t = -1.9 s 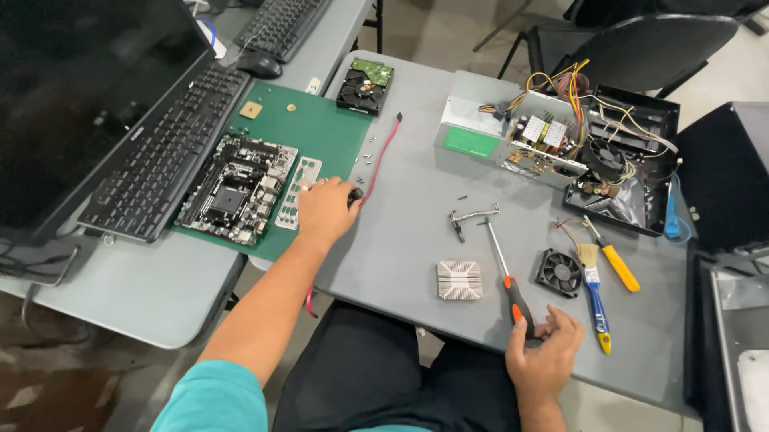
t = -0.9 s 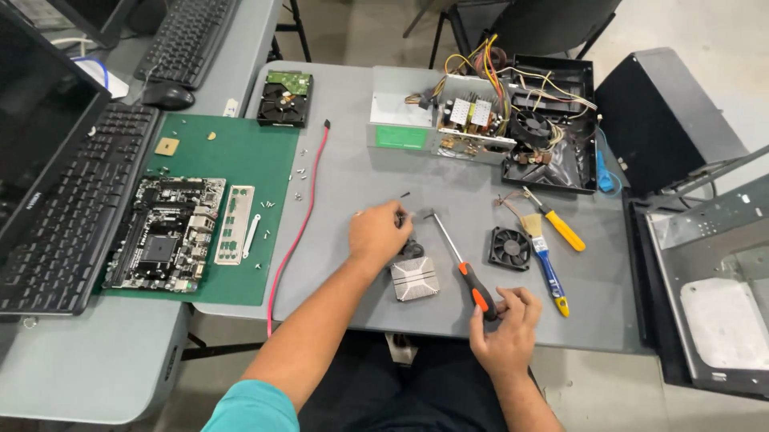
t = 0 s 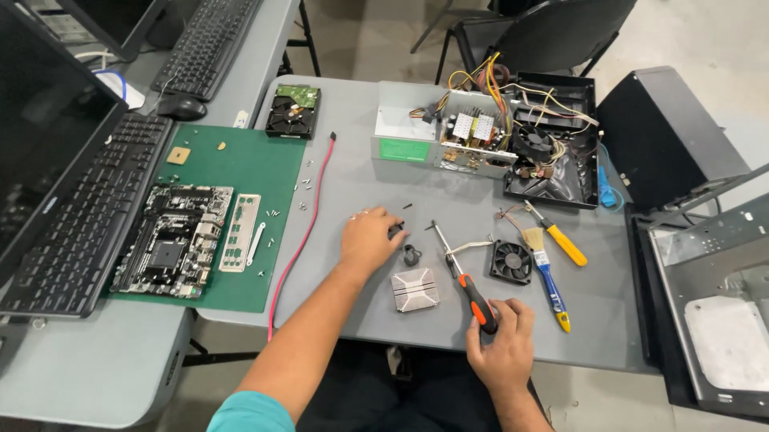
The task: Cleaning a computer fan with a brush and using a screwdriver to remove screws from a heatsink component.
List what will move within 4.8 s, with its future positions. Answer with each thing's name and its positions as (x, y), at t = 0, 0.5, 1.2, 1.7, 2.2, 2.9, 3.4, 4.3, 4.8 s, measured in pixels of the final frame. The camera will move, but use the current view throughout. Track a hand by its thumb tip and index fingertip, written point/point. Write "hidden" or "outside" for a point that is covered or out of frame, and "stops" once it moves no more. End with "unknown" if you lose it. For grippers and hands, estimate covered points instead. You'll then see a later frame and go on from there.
left hand: (405, 234)/(400, 224) (418, 217)/(418, 218) (400, 235)/(409, 230) (375, 258)/(387, 247) (410, 241)/(412, 241) (337, 237)/(334, 237) (371, 246)/(358, 252) (378, 258)/(363, 259) (386, 280)/(369, 272)

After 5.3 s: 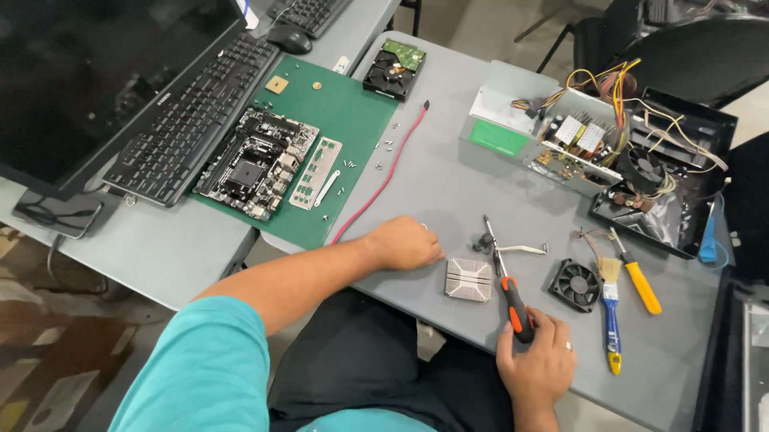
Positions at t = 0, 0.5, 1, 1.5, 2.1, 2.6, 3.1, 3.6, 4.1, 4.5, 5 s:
left hand: (439, 256)/(421, 251) (440, 256)/(422, 254) (439, 248)/(417, 249) (365, 181)/(348, 192) (368, 161)/(355, 180) (411, 246)/(414, 250) (402, 263)/(404, 264) (380, 205)/(391, 195) (358, 188)/(358, 181) (350, 194)/(349, 192) (362, 192)/(361, 190)

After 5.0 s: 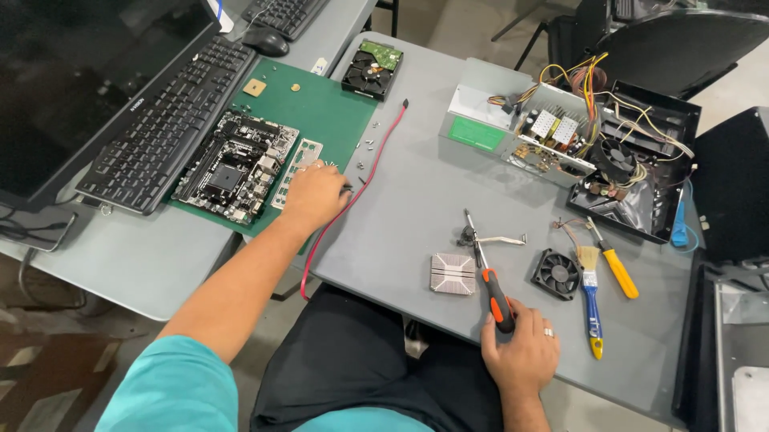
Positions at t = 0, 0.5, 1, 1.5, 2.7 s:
square aluminum heatsink: (453, 274) (453, 274) (453, 274) (453, 274) (435, 259)
blue-handled paintbrush: (591, 296) (591, 296) (591, 296) (591, 296) (623, 334)
left hand: (347, 192)/(346, 190) (346, 178)/(357, 187) (339, 183)/(352, 177) (435, 297)/(447, 233) (431, 282)/(441, 238)
right hand: (492, 317)/(508, 303) (492, 318)/(508, 304) (492, 318)/(508, 306) (490, 320)/(511, 306) (614, 370)/(604, 363)

